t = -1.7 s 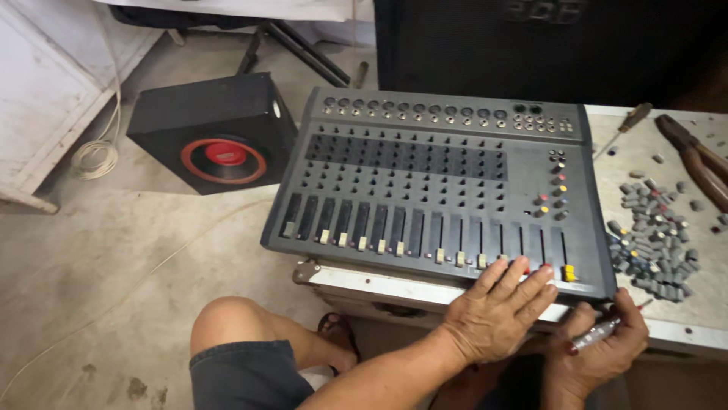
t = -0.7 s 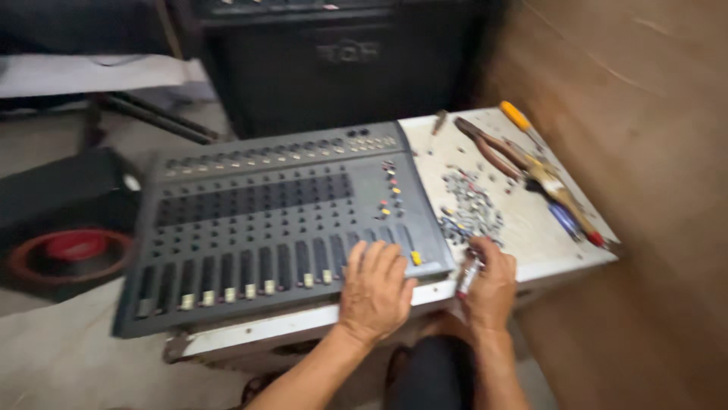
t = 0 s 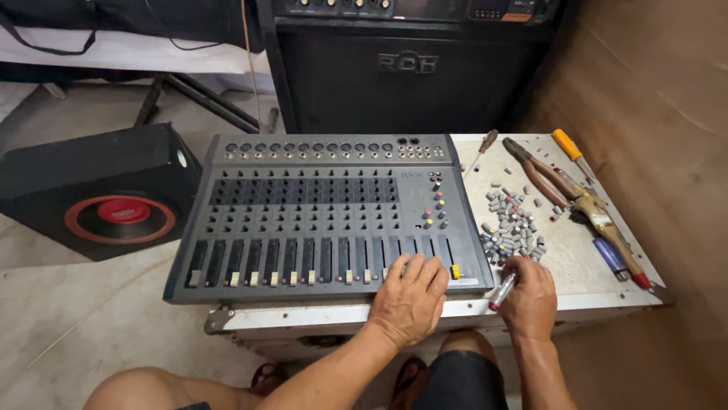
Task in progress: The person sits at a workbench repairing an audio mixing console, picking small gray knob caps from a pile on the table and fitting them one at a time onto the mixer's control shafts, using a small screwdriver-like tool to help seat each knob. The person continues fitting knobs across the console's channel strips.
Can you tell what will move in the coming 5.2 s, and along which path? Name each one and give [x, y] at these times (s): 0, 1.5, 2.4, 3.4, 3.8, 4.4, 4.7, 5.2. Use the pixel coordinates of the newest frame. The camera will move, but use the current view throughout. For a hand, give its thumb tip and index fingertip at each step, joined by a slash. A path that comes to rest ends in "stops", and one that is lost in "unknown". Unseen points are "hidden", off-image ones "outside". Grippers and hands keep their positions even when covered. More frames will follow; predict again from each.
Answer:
clear tester screwdriver with red cap: [503, 290] [422, 248] [441, 250] [439, 260] [433, 259] [429, 250] [433, 243] [438, 241]
left hand: [443, 301]/[444, 270] [394, 230]/[396, 223] [395, 235]/[394, 228] [390, 234]/[392, 225] [384, 229]/[391, 223] [385, 233]/[390, 223] [394, 241]/[394, 224] [393, 238]/[393, 226]
right hand: [504, 273]/[508, 266] [403, 231]/[408, 227] [417, 227]/[415, 216] [413, 246]/[417, 242] [408, 243]/[408, 237] [403, 239]/[407, 233] stops

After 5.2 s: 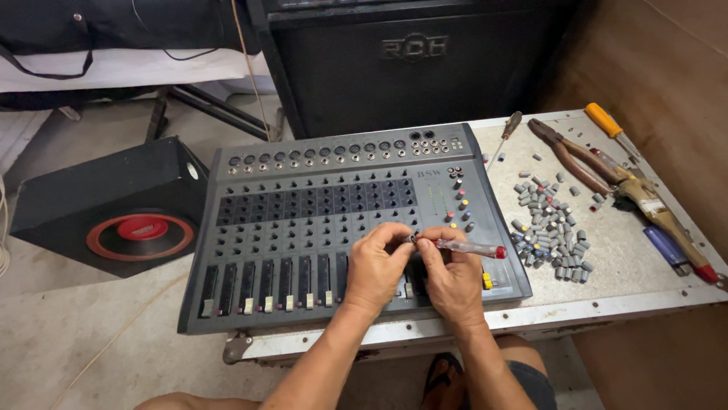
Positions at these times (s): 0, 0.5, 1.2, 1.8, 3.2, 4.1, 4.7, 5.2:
clear tester screwdriver with red cap: [461, 246] [475, 248] [468, 261] [455, 262] [467, 243] stops
right hand: [422, 242]/[425, 237] [435, 242]/[440, 236] [431, 249]/[440, 242] [423, 246]/[429, 243] [434, 238]/[431, 241] stops

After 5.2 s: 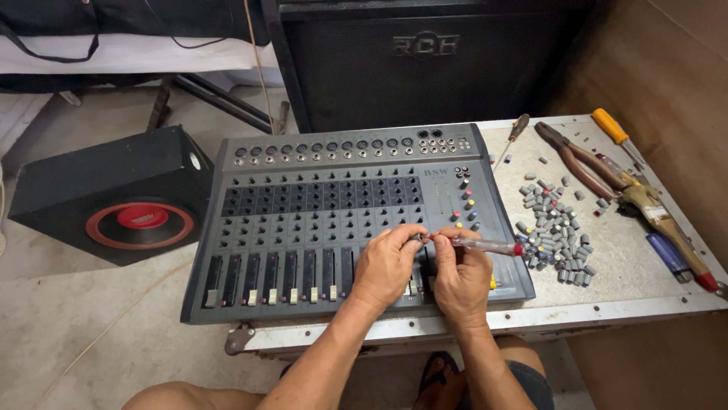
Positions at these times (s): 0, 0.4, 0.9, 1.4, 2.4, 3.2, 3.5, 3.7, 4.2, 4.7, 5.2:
clear tester screwdriver with red cap: [477, 245] [473, 246] [476, 247] [470, 245] [488, 252] [470, 255] [470, 248] [477, 251] [486, 250] [481, 251] [463, 258]

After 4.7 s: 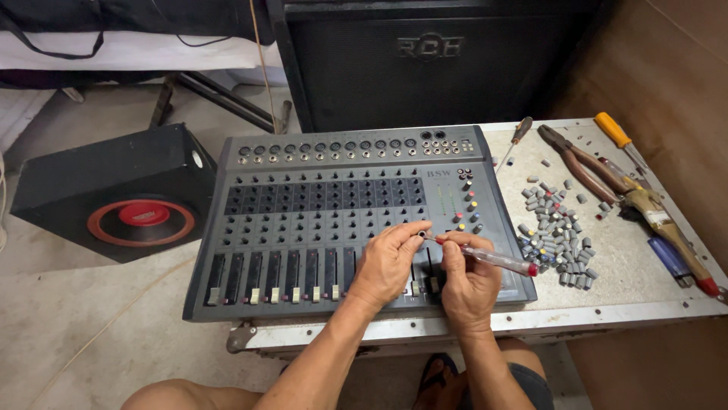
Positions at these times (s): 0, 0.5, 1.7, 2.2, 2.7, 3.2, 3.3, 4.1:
clear tester screwdriver with red cap: [487, 255] [469, 262] [491, 251] [491, 251] [489, 251] stops
left hand: [419, 237]/[425, 223] [420, 237]/[422, 225] [419, 242]/[424, 229] [421, 244]/[420, 237] [420, 240]/[413, 235] [426, 242]/[412, 240] [425, 243]/[413, 240] [419, 239]/[416, 230]
right hand: [447, 245]/[451, 240] [433, 246]/[436, 239] [455, 241]/[455, 235] stops

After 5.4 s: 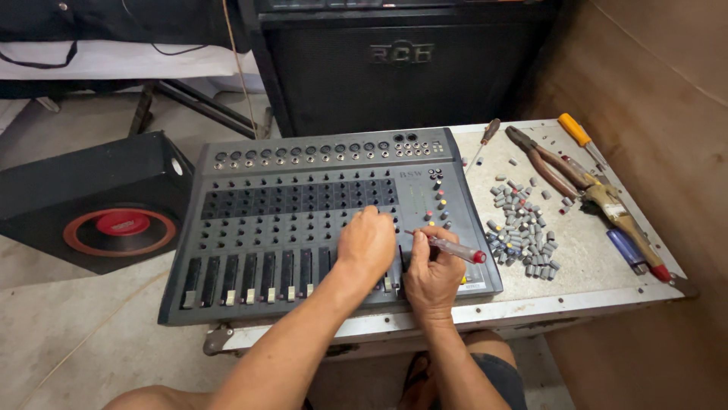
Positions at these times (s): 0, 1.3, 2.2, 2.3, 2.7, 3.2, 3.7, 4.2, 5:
clear tester screwdriver with red cap: [448, 245] [450, 246] [439, 257] [442, 259] [443, 258] [443, 258] [444, 259] [441, 257] [519, 298]
left hand: [382, 230]/[383, 229] [405, 233]/[395, 231] [401, 231]/[397, 224] [401, 232]/[396, 222] [401, 229]/[396, 225] [401, 234]/[395, 222] [402, 233]/[397, 225] [400, 235]/[396, 225] [392, 232]/[385, 218]
right hand: [420, 234]/[423, 233] [422, 233]/[425, 230] [423, 239]/[429, 226] [426, 240]/[429, 226] [426, 237]/[428, 226] [426, 238]/[428, 227] [426, 239]/[429, 227] [426, 237]/[428, 226] [511, 273]/[516, 266]

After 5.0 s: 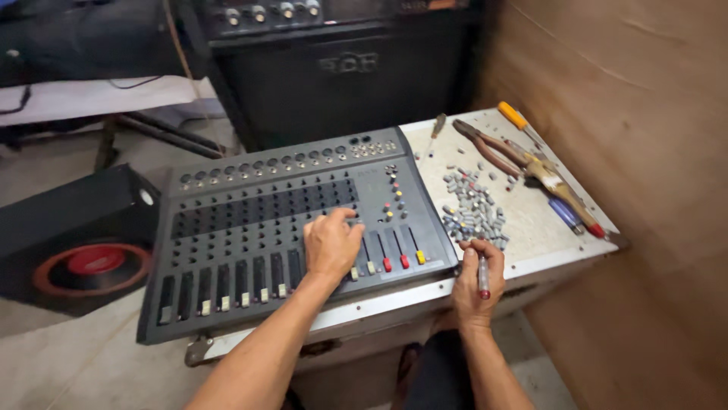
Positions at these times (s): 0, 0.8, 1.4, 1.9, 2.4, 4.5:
clear tester screwdriver with red cap: [482, 271] [477, 274] [478, 273] [487, 269] [388, 247] [377, 269]
small gray knob cap: hidden [463, 240] hidden hidden [329, 239] [350, 241]
left hand: [360, 229]/[352, 217] [463, 244]/[465, 238] [461, 236]/[463, 238] [420, 233]/[416, 228] [336, 234]/[329, 230] [343, 235]/[338, 234]
right hand: [472, 250]/[476, 243] [474, 253]/[482, 247] [477, 257]/[483, 246] [484, 255]/[491, 243] [370, 232]/[378, 223] [353, 247]/[351, 244]

